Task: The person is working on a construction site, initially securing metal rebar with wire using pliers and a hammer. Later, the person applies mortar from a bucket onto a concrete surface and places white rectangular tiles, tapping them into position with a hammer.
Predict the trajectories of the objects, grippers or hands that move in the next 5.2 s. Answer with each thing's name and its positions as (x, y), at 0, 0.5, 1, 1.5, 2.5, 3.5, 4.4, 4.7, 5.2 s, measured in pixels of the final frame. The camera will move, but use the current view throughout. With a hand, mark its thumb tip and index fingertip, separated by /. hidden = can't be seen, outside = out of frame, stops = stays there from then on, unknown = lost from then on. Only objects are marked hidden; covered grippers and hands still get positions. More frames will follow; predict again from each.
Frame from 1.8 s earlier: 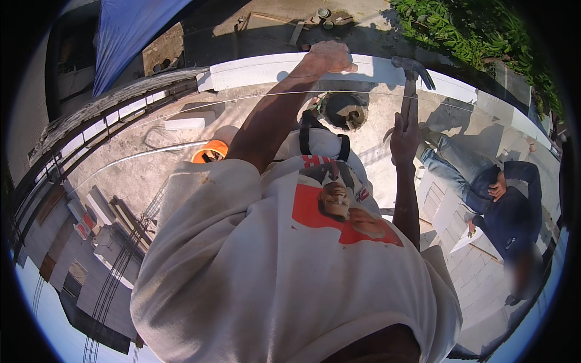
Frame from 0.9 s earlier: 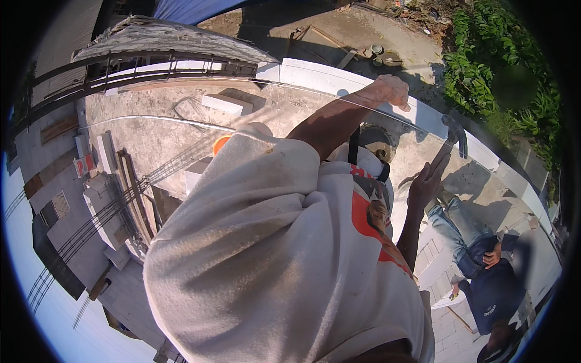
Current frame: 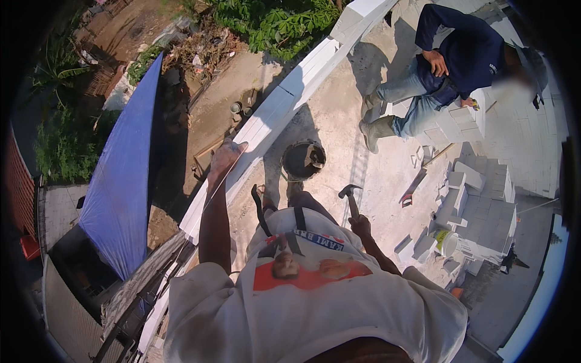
pointed masonry trowel: (314, 160) (314, 160) (314, 160) (307, 163) (304, 164) (317, 98) (298, 164) (308, 135) (289, 109)
left hand: (245, 144)/(233, 144) (291, 211)/(289, 198) (299, 237)/(282, 219) (288, 237)/(274, 229) (288, 233)/(275, 227) stops
right hand: (349, 220)/(354, 220) (345, 227)/(344, 226) (334, 198)/(335, 195) (307, 169)/(308, 170) (307, 177)/(310, 177) (326, 115)/(328, 104) (304, 175)/(305, 174) (310, 157)/(307, 154) (301, 128)/(303, 118)

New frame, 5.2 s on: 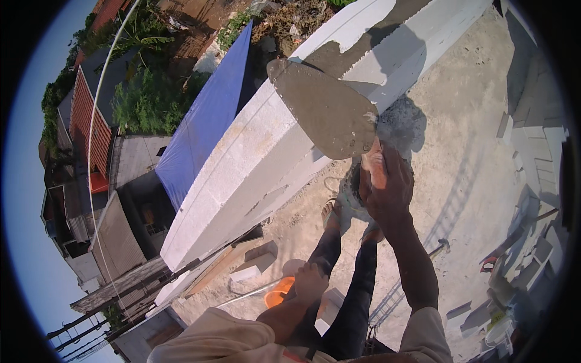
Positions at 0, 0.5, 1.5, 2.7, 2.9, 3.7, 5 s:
pointed masonry trowel: (338, 120) (377, 193) (367, 153) (378, 184) (379, 185) (278, 214) (390, 186)
left hand: (325, 278)/(314, 268) (323, 279)/(312, 268) (325, 277)/(313, 267) (321, 281)/(310, 268) (320, 281)/(309, 268) (324, 272)/(318, 253) (323, 290)/(310, 272)
right hand: (364, 163)/(369, 144) (372, 211)/(377, 207) (358, 208)/(354, 196) (375, 193)/(376, 193) (372, 197)/(374, 197) (327, 249)/(324, 232) (387, 199)/(387, 200)

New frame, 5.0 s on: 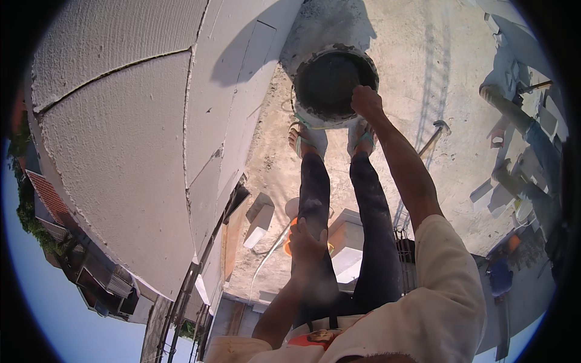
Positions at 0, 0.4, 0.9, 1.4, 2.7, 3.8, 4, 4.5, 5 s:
pointed masonry trowel: (350, 83) (338, 101) (334, 98) hidden (329, 98) hidden hidden hidden (396, 75)
left hand: (325, 232)/(302, 219) (328, 231)/(304, 218) (309, 227)/(294, 211) (277, 227)/(269, 214) (342, 245)/(303, 234) (330, 213)/(317, 203) (324, 223)/(312, 214) (331, 233)/(323, 229) (350, 257)/(355, 254)
right hand: (354, 100)/(355, 100) (349, 109)/(354, 108) (365, 177)/(367, 155) unknown

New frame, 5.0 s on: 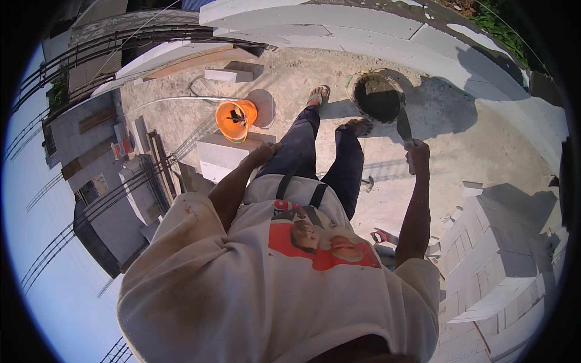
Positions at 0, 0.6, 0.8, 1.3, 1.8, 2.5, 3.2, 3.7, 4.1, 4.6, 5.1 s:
pointed masonry trowel: (404, 129) (378, 106) stops
white rectangular concrete block: (229, 153) (229, 153) (229, 153) (229, 153) (234, 159) (221, 160) (220, 160) (212, 163) (233, 157) (317, 161) (274, 137)
left hand: (279, 145)/(276, 150) (271, 164)/(264, 160) (267, 168)/(262, 165) (266, 174)/(273, 178) (250, 164)/(258, 173) (256, 168)/(270, 162) (277, 181)/(270, 177) (251, 178)/(243, 176) (266, 157)/(249, 133) (312, 150)/(323, 126) (224, 130)/(228, 83)
right hand: (408, 142)/(407, 142) (372, 147)/(377, 142) (339, 164)/(352, 163) (269, 155)/(278, 147) (248, 151)/(261, 138) (253, 161)/(249, 148) (248, 162)/(239, 149) (238, 165)/(236, 148) (287, 176)/(281, 146) (360, 210)/(356, 177) (391, 262)/(368, 136)

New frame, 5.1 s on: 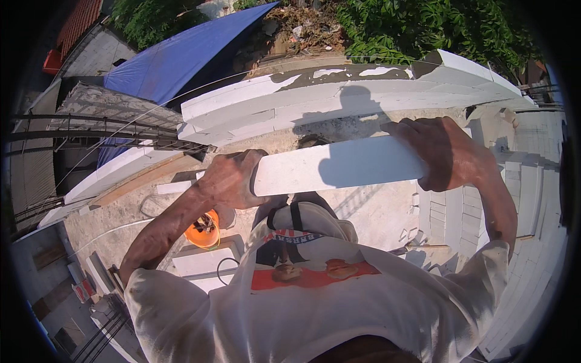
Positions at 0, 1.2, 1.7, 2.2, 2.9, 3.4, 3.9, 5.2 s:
white rectangular concrete block: (338, 165) (379, 51) (383, 61) (379, 61) (336, 69) stops
left hand: (261, 197)/(256, 156) (325, 57)/(319, 27) (341, 66)/(332, 37) (340, 68)/(332, 41) (346, 58)/(345, 32) (279, 171)/(270, 169) (249, 205)/(241, 187) (261, 212)/(251, 192)
right hand: (427, 170)/(395, 131) (429, 71)/(408, 40) (429, 77)/(412, 53) (422, 76)/(407, 50) (432, 99)/(448, 83) (299, 203)/(291, 213) (294, 233)/(288, 243) (318, 228)/(313, 231)

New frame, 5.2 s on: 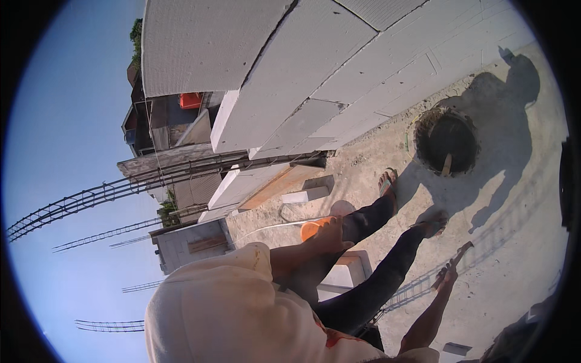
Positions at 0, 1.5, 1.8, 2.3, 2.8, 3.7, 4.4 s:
claw hammer with wooden handle: (456, 260) (318, 112) (310, 104) (314, 94) (361, 81) (406, 20) hidden
left hand: (348, 244)/(339, 217) (188, 23)/outside (187, 23)/outside (190, 22)/outside (218, 22)/outside (219, 25)/outside (223, 17)/outside
right hand: (453, 261)/(448, 263) (258, 116)/(258, 120) (254, 107)/(253, 109) (262, 101)/(260, 104) (310, 74)/(305, 75) outside/(337, 1) unknown

